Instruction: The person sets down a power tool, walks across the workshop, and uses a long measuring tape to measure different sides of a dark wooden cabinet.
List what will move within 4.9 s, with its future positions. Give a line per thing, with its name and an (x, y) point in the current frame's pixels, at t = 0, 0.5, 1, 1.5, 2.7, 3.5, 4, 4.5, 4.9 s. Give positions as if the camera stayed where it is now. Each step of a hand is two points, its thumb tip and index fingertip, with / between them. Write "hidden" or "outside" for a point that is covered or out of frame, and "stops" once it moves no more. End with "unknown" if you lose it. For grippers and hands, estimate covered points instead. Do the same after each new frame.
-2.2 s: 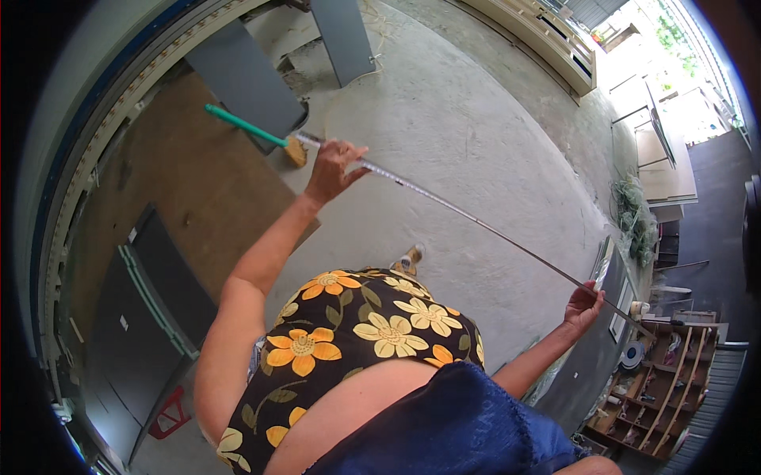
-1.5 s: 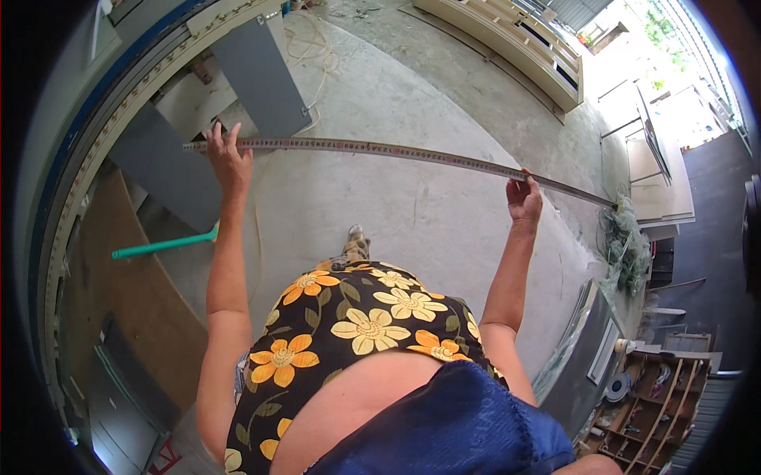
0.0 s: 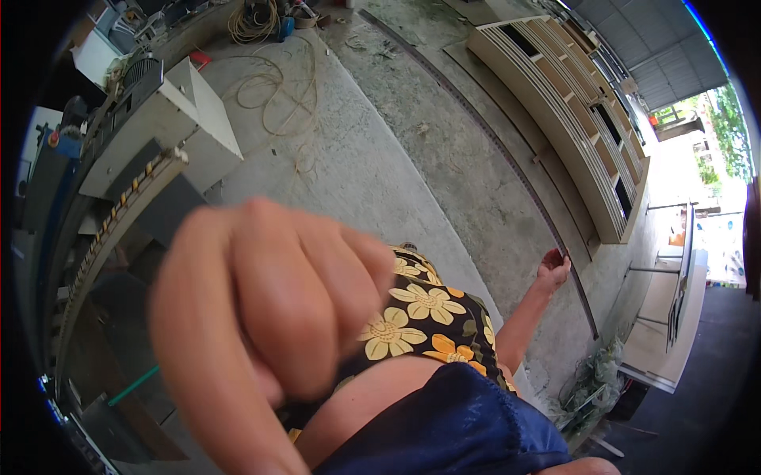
long metal measuring tape: (505, 154) (452, 89) (411, 33) outside outside outside outside outside outside
left hand: (249, 446)/outside (347, 82)/(350, 87) (377, 30)/(376, 35) outside outside outside outside outside outside
right hand: (566, 258)/(565, 249) (537, 113)/(533, 108) (475, 31)/(471, 30) (492, 13)/(489, 13) outside outside outside outside outside

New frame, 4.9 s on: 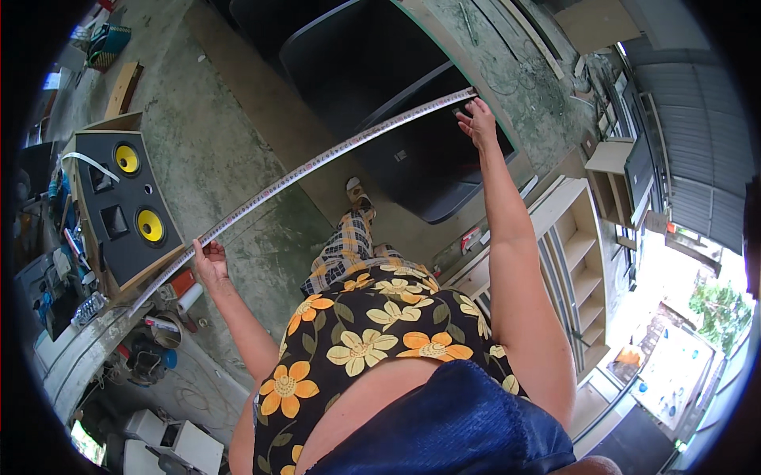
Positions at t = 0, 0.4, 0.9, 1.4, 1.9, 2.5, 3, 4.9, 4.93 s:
long metal measuring tape: (291, 177) (307, 154) (328, 157) (327, 158) (329, 157) (330, 155) (336, 150) (410, 247) (410, 247)
left hand: (193, 240)/(200, 236) (217, 219)/(224, 217) (252, 222)/(260, 218) (261, 220)/(265, 217) (345, 157)/(338, 158) (358, 124)/(351, 130) (358, 126)/(351, 132) (432, 224)/(423, 229) (431, 224)/(423, 229)
right hand: (469, 103)/(474, 99) (471, 71)/(468, 71) (458, 64)/(459, 61) (450, 64)/(451, 62) unknown

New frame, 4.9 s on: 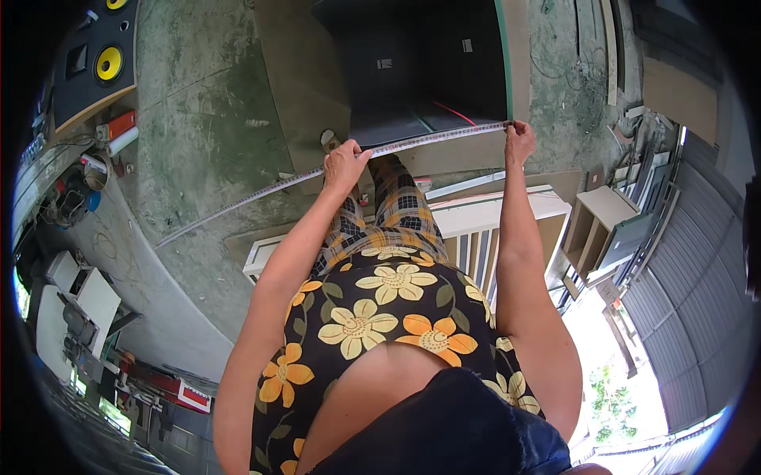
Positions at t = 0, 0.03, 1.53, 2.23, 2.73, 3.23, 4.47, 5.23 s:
long metal measuring tape: (333, 167) (333, 167) (319, 168) (247, 143) (178, 104) outside outside outside
left hand: (369, 153)/(357, 154) (369, 153)/(357, 153) (365, 152)/(354, 152) (284, 127)/(278, 128) (199, 84)/(196, 90) outside outside outside
right hand: (512, 127)/(513, 123) (512, 127)/(514, 123) (506, 127)/(508, 123) (459, 99)/(467, 94) outside outside outside outside

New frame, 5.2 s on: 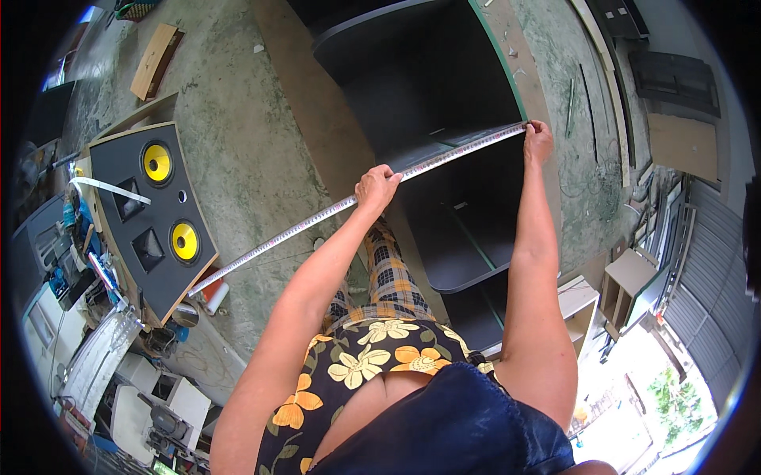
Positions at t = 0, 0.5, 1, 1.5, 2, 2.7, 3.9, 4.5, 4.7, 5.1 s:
long metal measuring tape: (356, 198) (305, 121) (296, 71) (295, 70) (296, 75) (275, 72) (217, 5) outside outside outside
left hand: (398, 175)/(390, 179) (347, 96)/(339, 101) (328, 44)/(321, 51) (330, 43)/(322, 50) (332, 45)/(324, 52) (307, 54)/(304, 60) outside outside outside outside
right hand: (531, 123)/(532, 121) (519, 52)/(523, 52) (485, 5)/(489, 6) (480, 6)/(483, 7) (481, 8)/(485, 9) (481, 5)/(486, 7) outside outside stops

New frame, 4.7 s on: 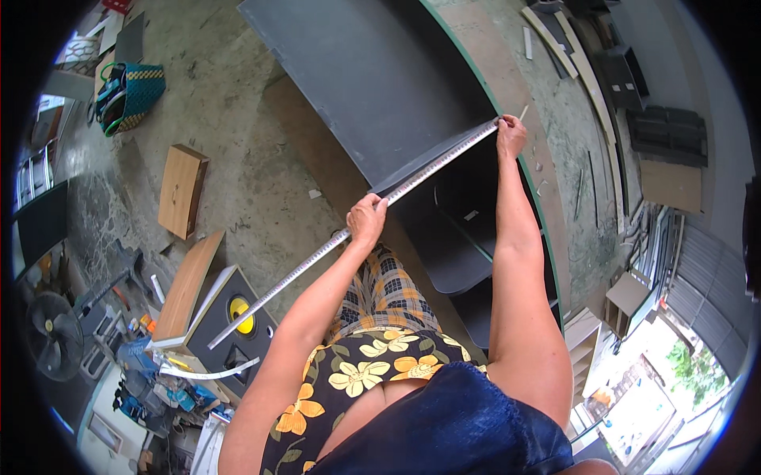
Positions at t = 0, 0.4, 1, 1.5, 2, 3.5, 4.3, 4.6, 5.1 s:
long metal measuring tape: (357, 223) (353, 226) (255, 139) (247, 67) (281, 60) (276, 41) (282, 57) (280, 61) outside
left hand: (386, 199)/(379, 203) (386, 198)/(380, 201) (267, 139)/(262, 139) (254, 73)/(251, 67) (287, 63)/(290, 62) (259, 17)/(251, 23) (255, 24)/(250, 31) (249, 24)/(244, 29) outside
right hand: (504, 120)/(506, 117) (502, 122)/(504, 119) (437, 162)/(443, 162) (353, 185)/(356, 188) (380, 189)/(381, 191) (393, 197)/(395, 199) (393, 202)/(395, 206) (387, 197)/(387, 201) (476, 148)/(476, 151)

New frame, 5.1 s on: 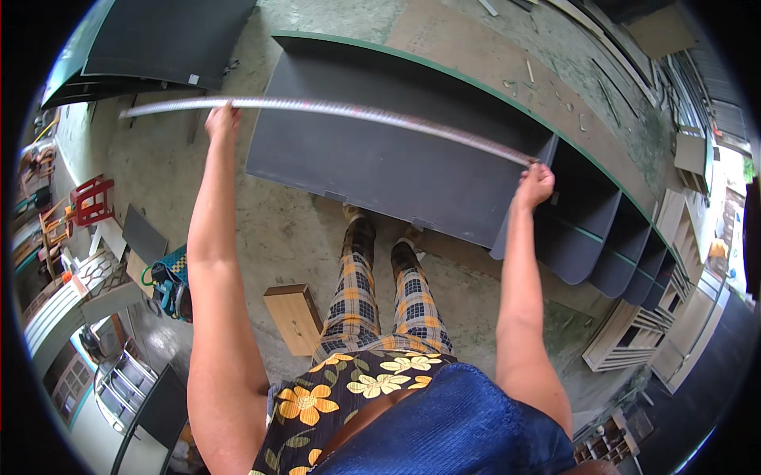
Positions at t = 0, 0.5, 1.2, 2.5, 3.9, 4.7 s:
long metal measuring tape: (323, 108) (379, 46) (399, 50) (379, 244) (274, 226) (183, 245)
left hand: (235, 98)/(234, 101) (285, 29)/(285, 31) (308, 30)/(306, 33) (276, 174)/(272, 176) (254, 244)/(257, 246) (144, 250)/(130, 257)
right hand: (539, 167)/(540, 168) (565, 144)/(569, 148) (574, 149)/(578, 153) (508, 322)/(509, 324) (500, 340)/(497, 339) (459, 250)/(460, 251)

